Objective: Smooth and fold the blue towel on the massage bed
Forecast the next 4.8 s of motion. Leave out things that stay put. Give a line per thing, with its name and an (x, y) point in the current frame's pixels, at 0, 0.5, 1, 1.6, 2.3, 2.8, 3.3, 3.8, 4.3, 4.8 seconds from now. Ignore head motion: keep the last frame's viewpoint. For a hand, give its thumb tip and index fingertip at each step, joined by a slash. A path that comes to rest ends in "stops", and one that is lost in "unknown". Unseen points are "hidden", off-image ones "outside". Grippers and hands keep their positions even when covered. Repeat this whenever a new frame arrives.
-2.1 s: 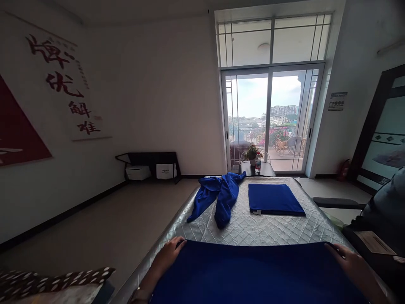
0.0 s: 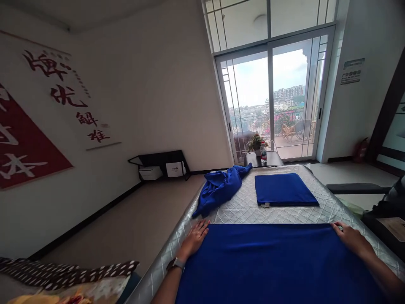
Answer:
blue towel: (275, 266) (272, 265) (265, 261) (265, 261) (265, 261) (265, 261) (265, 261) (265, 261) (265, 256) (267, 257)
left hand: (207, 230)/(210, 221) (207, 229)/(209, 219) (238, 251)/(241, 235) (240, 246)/(239, 232) (252, 238)/(251, 225) (216, 232)/(214, 222) (206, 235)/(205, 226) (255, 234)/(256, 223) (202, 225)/(204, 224) (201, 222)/(203, 223)
right hand: (332, 224)/(332, 226) (331, 227)/(334, 229) (303, 242)/(303, 231) (323, 243)/(322, 230) (285, 237)/(285, 224) (251, 239)/(253, 226) (323, 240)/(324, 227) (328, 236)/(324, 226) (328, 227)/(324, 228) (328, 223)/(323, 223)

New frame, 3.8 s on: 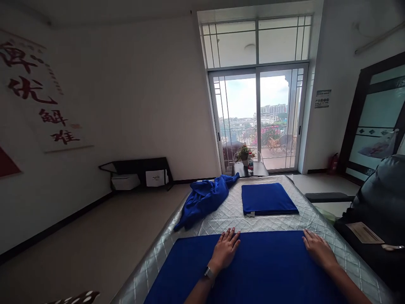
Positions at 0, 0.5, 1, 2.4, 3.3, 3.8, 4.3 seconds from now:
left hand: (240, 243)/(241, 232) (184, 237)/(187, 237) (183, 234)/(185, 235) (197, 239)/(194, 229) (176, 250)/(178, 238) (244, 248)/(245, 236) (192, 244)/(189, 234)
right hand: (305, 240)/(302, 231) (305, 231)/(302, 234) (305, 227)/(301, 229) (296, 239)/(296, 228) (286, 238)/(288, 229) (242, 251)/(242, 237) (298, 240)/(298, 229)

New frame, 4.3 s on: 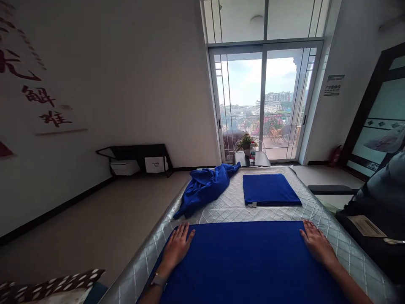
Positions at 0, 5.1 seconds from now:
left hand: (193, 233)/(189, 222) (241, 294)/(239, 264)
right hand: (302, 233)/(302, 222) (242, 288)/(244, 264)

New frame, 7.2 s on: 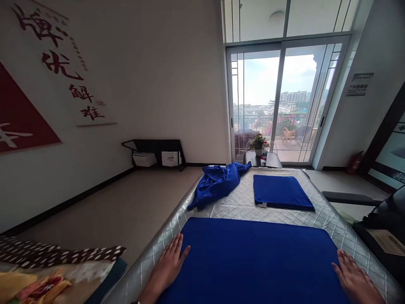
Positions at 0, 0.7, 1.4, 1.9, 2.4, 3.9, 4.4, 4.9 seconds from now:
left hand: (186, 250)/(181, 235) (255, 238)/(254, 224) (202, 226)/(198, 216) (200, 226)/(194, 215) (208, 224)/(202, 213) (194, 225)/(189, 216) (195, 225)/(190, 215) (206, 222)/(204, 213)
right hand: (342, 279)/(341, 255) (255, 238)/(253, 224) (314, 242)/(314, 230) (320, 244)/(319, 232) (265, 237)/(264, 224) (319, 248)/(316, 238) (320, 248)/(318, 235) (298, 238)/(293, 226)

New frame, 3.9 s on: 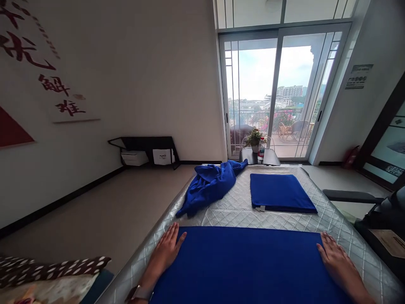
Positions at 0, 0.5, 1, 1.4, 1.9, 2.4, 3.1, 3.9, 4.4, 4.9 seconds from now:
left hand: (184, 235)/(178, 223) (184, 235)/(179, 223) (197, 231)/(194, 220) (249, 245)/(251, 230) (244, 247)/(245, 230) (182, 238)/(179, 225) (201, 234)/(199, 222) (252, 247)/(249, 230) (186, 237)/(185, 223) (217, 238)/(216, 222)
right hand: (324, 255)/(319, 242) (325, 254)/(322, 239) (302, 246)/(295, 231) (250, 249)/(246, 233) (253, 247)/(254, 230) (317, 244)/(314, 231) (297, 245)/(296, 229) (251, 249)/(250, 231) (324, 249)/(318, 234) (288, 248)/(285, 232)

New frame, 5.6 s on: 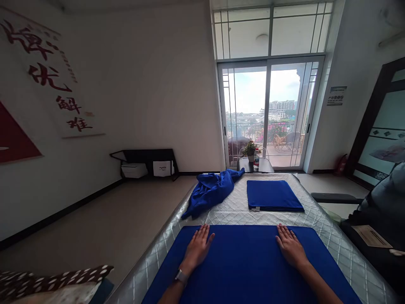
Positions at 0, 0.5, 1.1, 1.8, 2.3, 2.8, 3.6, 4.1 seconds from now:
right hand: (277, 238)/(276, 227) (293, 236)/(293, 226) (252, 241)/(251, 229) unknown

